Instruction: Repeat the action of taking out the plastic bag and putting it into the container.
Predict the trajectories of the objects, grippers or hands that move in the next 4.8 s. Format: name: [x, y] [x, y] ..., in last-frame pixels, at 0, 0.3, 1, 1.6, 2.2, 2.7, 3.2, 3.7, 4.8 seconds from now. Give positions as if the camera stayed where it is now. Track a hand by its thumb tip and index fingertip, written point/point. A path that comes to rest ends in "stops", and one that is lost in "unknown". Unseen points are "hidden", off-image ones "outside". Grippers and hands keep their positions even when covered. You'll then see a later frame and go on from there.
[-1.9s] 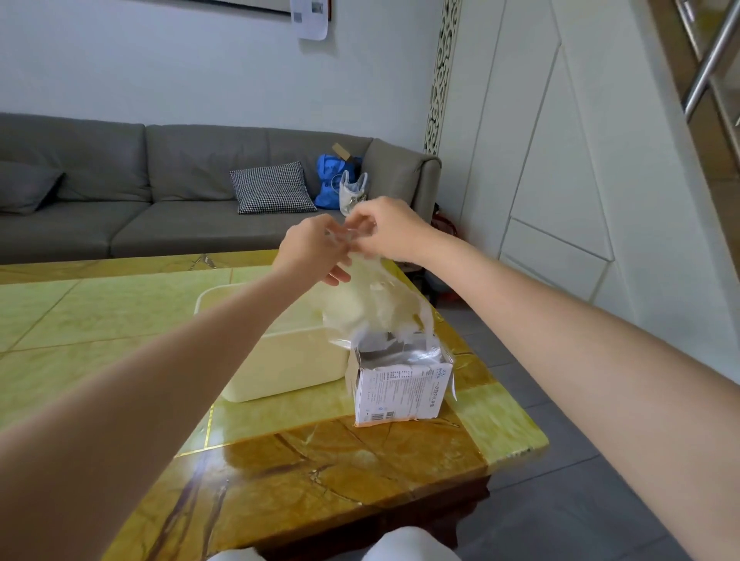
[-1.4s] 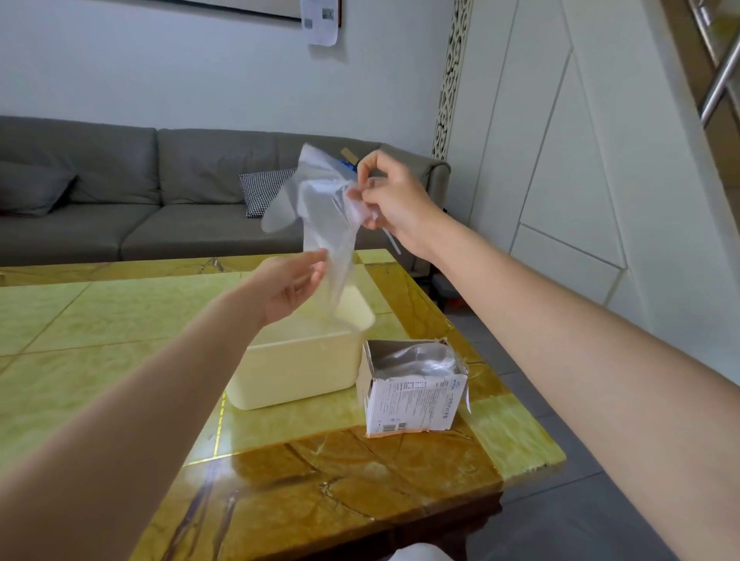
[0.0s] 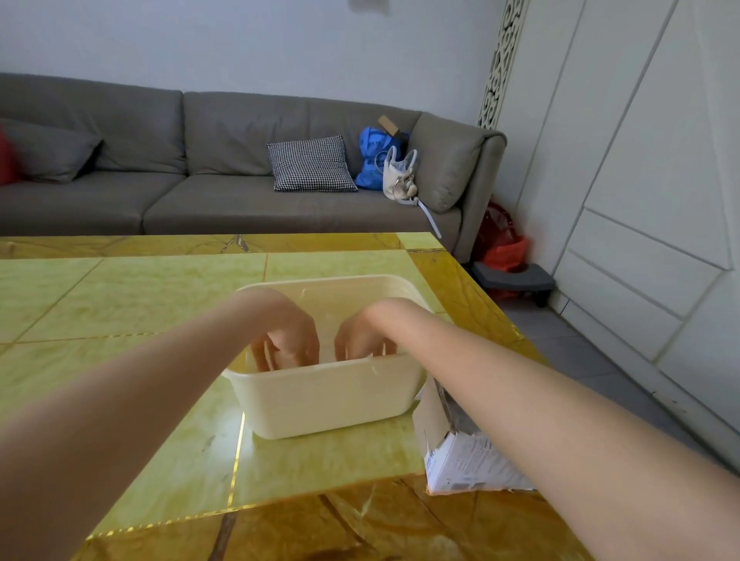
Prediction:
clear plastic glove: hidden hidden [483, 391] [495, 338] [456, 292] [413, 373] [393, 269] [330, 287] [340, 343]
left hand: [298, 368]/[310, 366] [291, 370]/[297, 365] [462, 417]/[449, 399] [496, 348]/[452, 288] [415, 250]/[418, 246] [463, 251]/[430, 274] [319, 218]/[316, 246] [294, 258]/[287, 266] [302, 331]/[306, 329]
right hand: [352, 366]/[346, 359] [365, 357]/[367, 349] [508, 407]/[497, 373] [476, 278]/[512, 302] [470, 308]/[456, 253] [431, 297]/[411, 253] [433, 246]/[450, 250] [384, 244]/[394, 241] [390, 308]/[387, 309]

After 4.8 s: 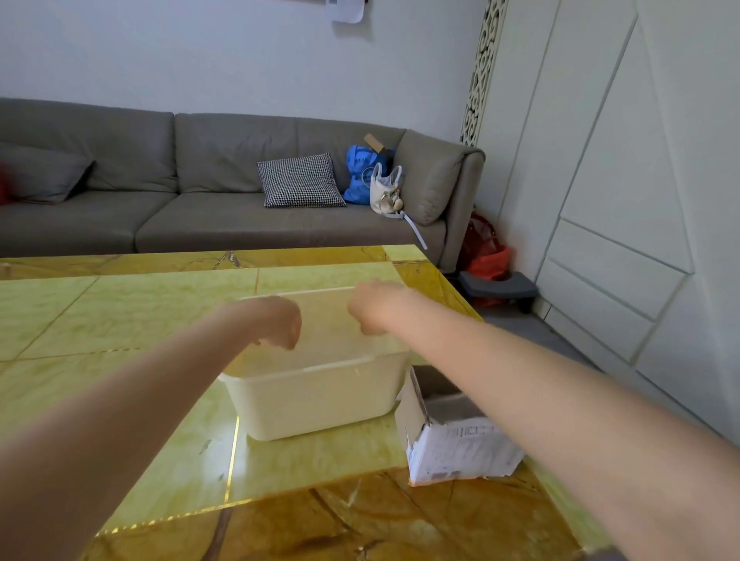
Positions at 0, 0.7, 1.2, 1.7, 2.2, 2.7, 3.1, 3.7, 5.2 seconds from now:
clear plastic glove: hidden hidden [464, 365] [458, 334] [463, 342] [457, 315] [493, 238] [458, 289] [340, 349]
clear plastic glove: hidden hidden hidden hidden hidden hidden [495, 360] [480, 400] [447, 395]
left hand: [292, 340]/[295, 338] [437, 399]/[438, 391] [442, 404]/[437, 375] [419, 277]/[416, 282] [421, 265]/[412, 283] [400, 282]/[384, 292] [474, 372]/[457, 370] [464, 377]/[457, 379] [314, 357]/[322, 350]
right hand: [372, 317]/[370, 318] [484, 386]/[478, 387] [486, 325]/[481, 338] [507, 301]/[488, 310] [424, 280]/[427, 275] [475, 231]/[478, 252] [564, 142]/[543, 151] [507, 187]/[493, 199] unknown

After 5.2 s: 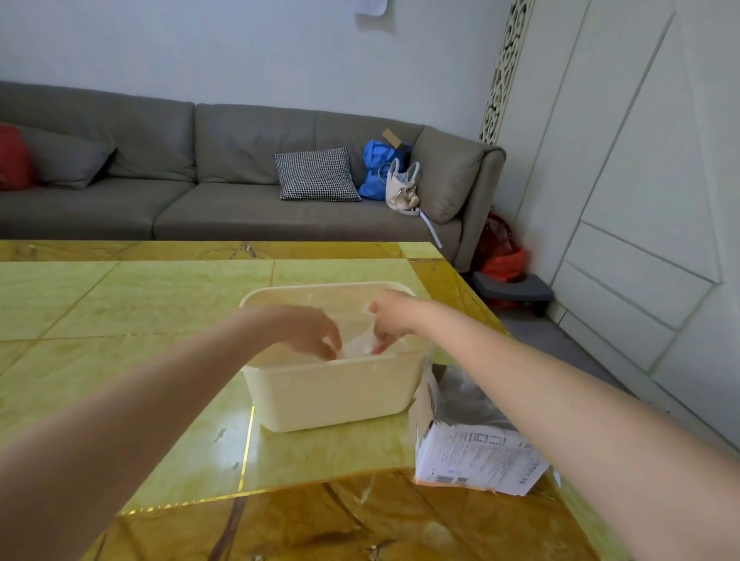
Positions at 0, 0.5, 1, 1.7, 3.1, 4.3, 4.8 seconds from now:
clear plastic glove: [357, 344] [368, 340] [343, 346] hidden hidden hidden hidden
clear plastic glove: [468, 396] [468, 396] [468, 396] [491, 395] [431, 245] [359, 329] [348, 338]
left hand: [331, 350]/[339, 343] [312, 360]/[309, 365] [303, 357]/[298, 356] [424, 375]/[410, 374] [337, 239]/[311, 243] [340, 318]/[356, 304] [312, 361]/[320, 366]

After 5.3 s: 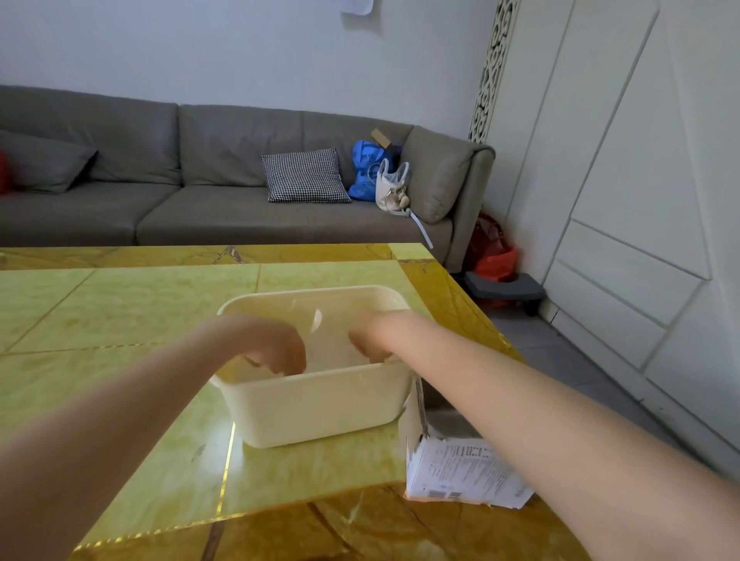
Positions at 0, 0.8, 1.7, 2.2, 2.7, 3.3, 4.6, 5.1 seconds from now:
clear plastic glove: hidden hidden [468, 346] [438, 395] [439, 351] [418, 348] [344, 351] [360, 351]
left hand: [285, 371]/[297, 374] [441, 414]/[444, 400] [423, 274]/[419, 279] [390, 373]/[396, 362] [417, 273]/[426, 277] [397, 222]/[412, 277] [313, 368]/[323, 363] [353, 303]/[359, 306]
right hand: [368, 345]/[367, 345] [492, 409]/[487, 407] [473, 295]/[490, 313] [384, 379]/[397, 347] [401, 280]/[411, 314] [429, 284]/[414, 265] [387, 349]/[383, 350] [415, 314]/[412, 320]

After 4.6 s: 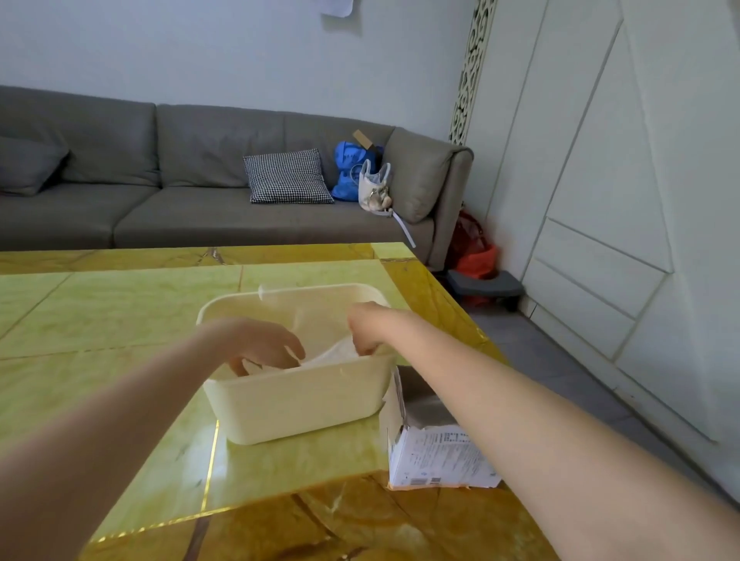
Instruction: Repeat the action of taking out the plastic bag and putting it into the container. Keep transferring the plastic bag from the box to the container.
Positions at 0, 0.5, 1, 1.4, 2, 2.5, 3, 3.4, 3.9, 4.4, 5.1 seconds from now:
clear plastic glove: hidden hidden hidden [442, 319] [398, 263] [362, 266] [319, 326] [311, 354] [310, 350] hidden hidden
left hand: [296, 364]/[306, 359] [333, 300]/[339, 303] [417, 404]/[422, 385] [437, 357]/[411, 286] [370, 282]/[371, 284] [311, 267]/[313, 274] [321, 328]/[326, 314] [283, 367]/[295, 356] [297, 301]/[297, 307] [420, 414]/[422, 390] [422, 325]/[397, 295]
right hand: [367, 344]/[364, 345] [392, 309]/[390, 315] [473, 391]/[470, 394] [457, 255]/[455, 276] [456, 245]/[439, 293] [391, 264]/[402, 241] [365, 305]/[350, 279] [331, 342]/[320, 341] [363, 317]/[363, 318] [461, 393]/[463, 404] [466, 284]/[466, 285]

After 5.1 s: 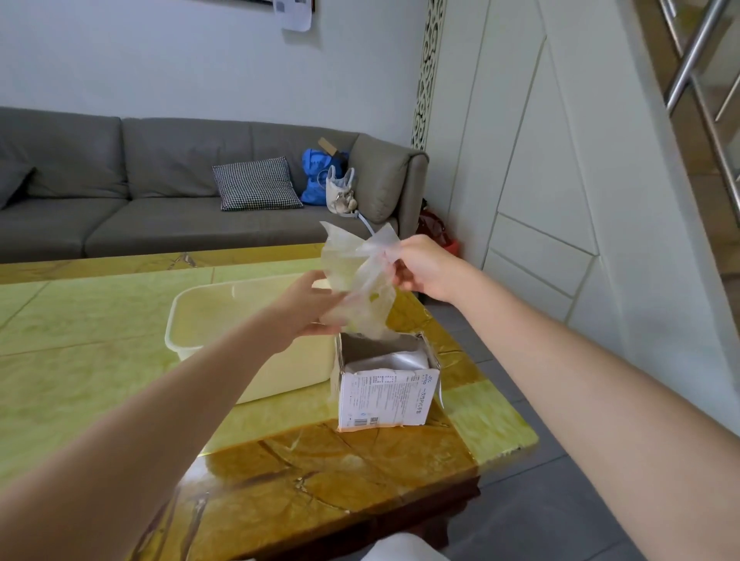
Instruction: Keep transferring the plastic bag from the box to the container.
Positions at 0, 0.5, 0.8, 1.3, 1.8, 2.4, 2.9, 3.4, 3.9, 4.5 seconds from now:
clear plastic glove: [361, 278] [348, 304] [334, 281] [262, 297] [273, 323] [259, 305] [259, 305] hidden hidden hidden
clear plastic glove: hidden hidden hidden hidden hidden hidden [381, 335] [346, 285] [314, 265] [274, 307]
left hand: [350, 294]/[335, 276] [339, 295]/[336, 293] [310, 283]/[311, 283] [237, 265]/[249, 253] [250, 341]/[262, 345] [343, 338]/[352, 331] [359, 360]/[363, 312] [350, 269]/[349, 271] [311, 239]/[313, 243] [253, 270]/[264, 260]
right hand: [386, 262]/[384, 263] [392, 230]/[381, 263] [366, 265]/[367, 241] [316, 274]/[298, 274] [316, 299]/[292, 292] [390, 354]/[396, 352] [384, 298]/[389, 310] [371, 263]/[366, 284] [310, 249]/[306, 245] [311, 283]/[302, 277]

